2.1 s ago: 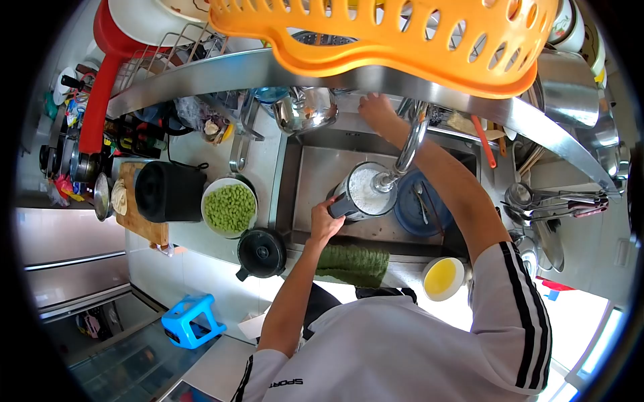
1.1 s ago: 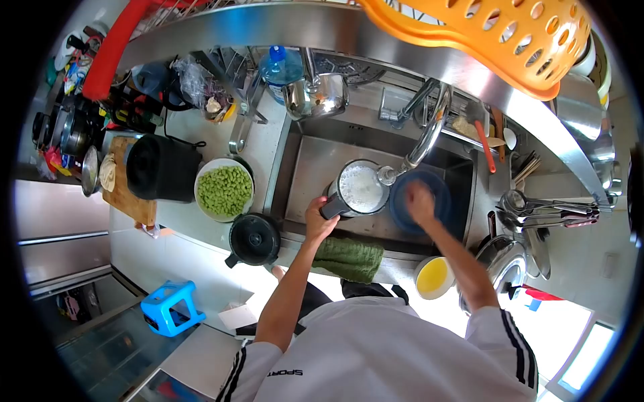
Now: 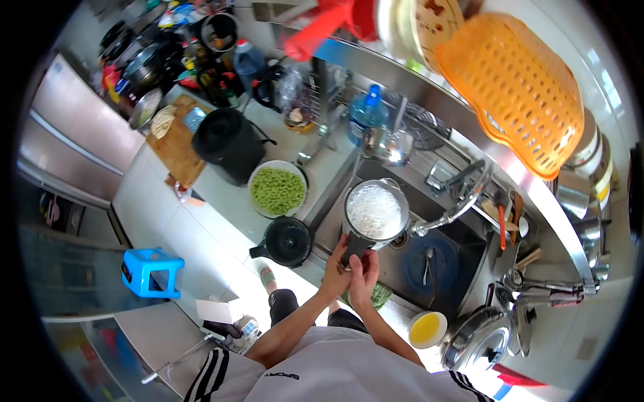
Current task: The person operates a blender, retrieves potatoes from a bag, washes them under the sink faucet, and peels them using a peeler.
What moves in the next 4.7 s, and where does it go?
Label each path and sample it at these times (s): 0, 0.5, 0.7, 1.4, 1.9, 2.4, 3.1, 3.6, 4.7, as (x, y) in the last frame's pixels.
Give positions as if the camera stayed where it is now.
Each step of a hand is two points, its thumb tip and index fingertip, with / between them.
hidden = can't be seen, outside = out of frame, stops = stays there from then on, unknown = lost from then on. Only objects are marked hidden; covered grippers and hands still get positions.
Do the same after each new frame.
glass blender jar: (374, 214) (264, 146) (206, 108) (179, 91) (179, 92) (180, 93) (184, 92) (185, 92) (193, 106)
left hand: (359, 263)/(355, 242) (297, 235)/(278, 201) (237, 177)/(212, 143) (206, 105)/(190, 101) (213, 97)/(195, 97) (204, 88)/(193, 92) (180, 131)/(170, 107) (181, 125)/(177, 104) (249, 256)/(249, 233)
right hand: (354, 256)/(357, 253) (266, 215)/(272, 208) (212, 152)/(219, 143) (185, 90)/(194, 92) (190, 81)/(196, 88) (199, 72)/(202, 80) (178, 96)/(192, 90) (180, 95)/(192, 90) (350, 233)/(351, 229)

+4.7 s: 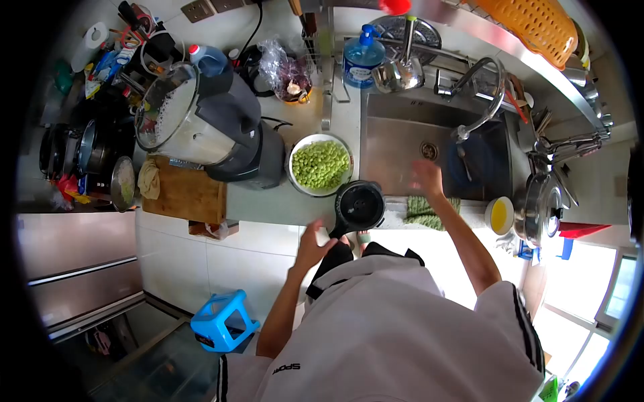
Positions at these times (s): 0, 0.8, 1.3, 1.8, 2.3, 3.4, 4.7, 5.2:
black blender lid: (359, 205) (392, 160) (157, 62) (163, 95) (178, 97) (172, 93) (172, 110) (172, 110)
left hand: (335, 241)/(320, 220) (391, 222)/(383, 210) (121, 183)/(111, 165) (126, 77)/(137, 65) (139, 97)/(138, 76) (142, 90)/(136, 86) (300, 268)/(300, 255) (217, 298)/(214, 287)
right hand: (415, 164)/(410, 160) (396, 214)/(383, 194) (145, 127)/(170, 54) (154, 145)/(132, 87) (190, 149)/(187, 62) (225, 112)/(232, 60) (374, 220)/(375, 210) (266, 191)/(281, 197)

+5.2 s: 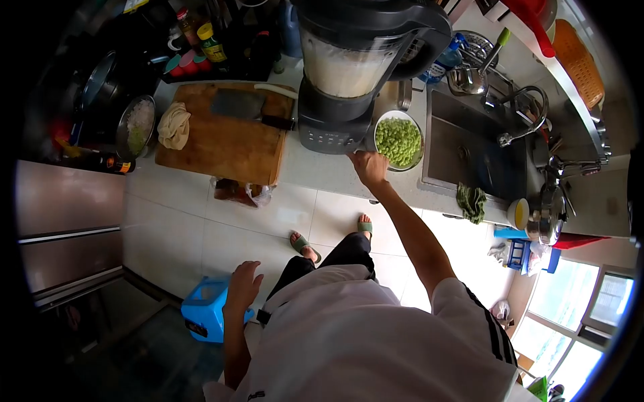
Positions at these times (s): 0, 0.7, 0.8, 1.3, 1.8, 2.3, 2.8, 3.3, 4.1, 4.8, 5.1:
left hand: (262, 276)/(259, 263) (252, 277)/(249, 264) (252, 277)/(249, 264) (253, 279)/(250, 266) (252, 281)/(249, 268) stops
right hand: (347, 154)/(361, 164) (346, 150)/(361, 160) (346, 150)/(361, 160) (348, 151)/(358, 158) (346, 149)/(360, 159) (345, 149)/(361, 158) (342, 165)/(356, 172) (326, 164)/(342, 174) (330, 156)/(341, 166) (361, 219)/(366, 208) (361, 224)/(364, 221)

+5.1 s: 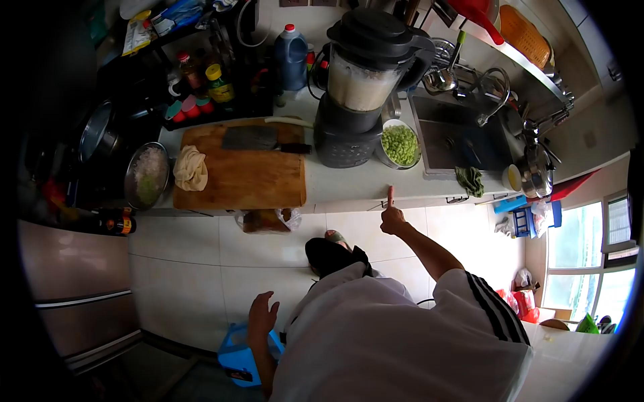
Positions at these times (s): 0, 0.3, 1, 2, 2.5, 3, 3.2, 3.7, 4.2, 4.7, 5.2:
steel bowl of minced meat and vegetables: (147, 175) (147, 175) (147, 175) (145, 174) (150, 177) (153, 163) stops
cream dishcloth: (190, 168) (190, 168) (190, 168) (189, 163) (245, 160) (271, 179) (272, 180) (276, 186) stops
left hand: (277, 304)/(271, 293) (263, 292)/(257, 281) (179, 241)/(178, 231) (136, 201)/(142, 202) (141, 207)/(145, 203) (149, 193)/(152, 193) (148, 193)/(152, 194) (158, 206)/(164, 215) (197, 234)/(207, 217) (190, 257)/(194, 244) (230, 248)/(240, 239)
right hand: (386, 223)/(387, 220) (382, 225)/(386, 222) (263, 198)/(272, 197) (183, 176)/(185, 160) (237, 173)/(238, 157) (269, 188)/(270, 176) (270, 191)/(271, 177) (247, 200)/(254, 178) (232, 229)/(238, 213) (244, 244)/(249, 231) (302, 300)/(311, 293)

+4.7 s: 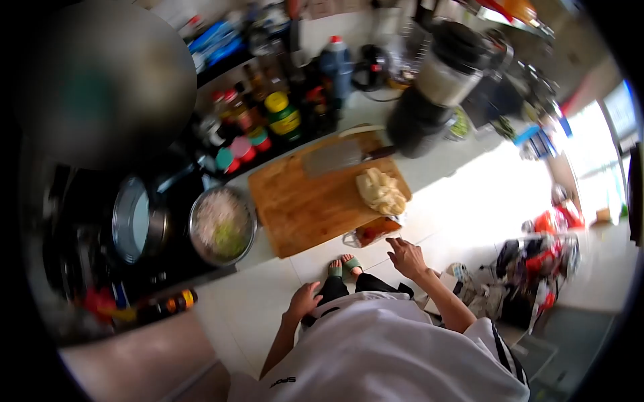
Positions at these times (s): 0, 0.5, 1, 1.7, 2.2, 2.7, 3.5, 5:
left hand: (321, 297)/(318, 283) (365, 266)/(369, 254) (473, 234)/(475, 226) (592, 220)/(588, 228) (601, 186)/(601, 189) (577, 164)/(575, 165) (582, 190)/(581, 191) (581, 193)/(578, 194)
right hand: (390, 254)/(390, 240) (446, 275)/(449, 266) (514, 265)/(516, 261) (585, 159)/(584, 150) (601, 162)/(601, 157) (592, 175)/(592, 174) (584, 195)/(584, 196) (572, 211)/(573, 214)

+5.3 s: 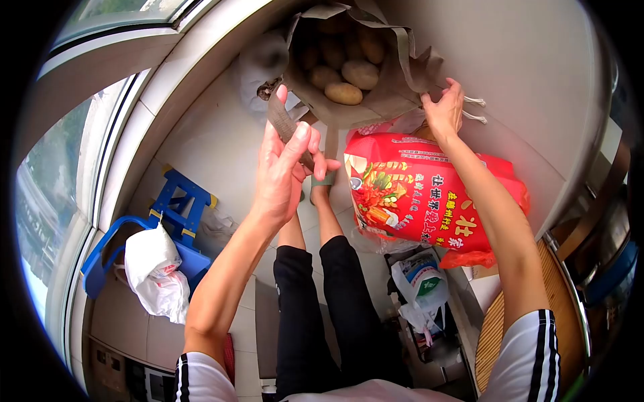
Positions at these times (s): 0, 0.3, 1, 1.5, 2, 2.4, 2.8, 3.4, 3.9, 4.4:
pair of potatoes: (352, 83) (352, 83) (352, 83) (352, 83) (351, 80) (334, 92) (398, 166) (404, 353) (395, 393) outside
left hand: (299, 123)/(286, 94) (314, 141)/(294, 107) (310, 146)/(290, 107) (302, 154)/(288, 112) (304, 156)/(292, 114) (293, 156)/(288, 125) (281, 226)/(272, 205) (319, 336)/(314, 319) (298, 373)/(293, 363) (329, 384)/(324, 379)
right hand: (425, 94)/(446, 83) (361, 103)/(351, 96) (391, 44)/(386, 23) (342, 96)/(334, 76) (342, 88)/(344, 76) (334, 104)/(339, 85) (437, 163)/(384, 123) (423, 345)/(400, 303) (406, 386)/(395, 365) outside/(392, 398)

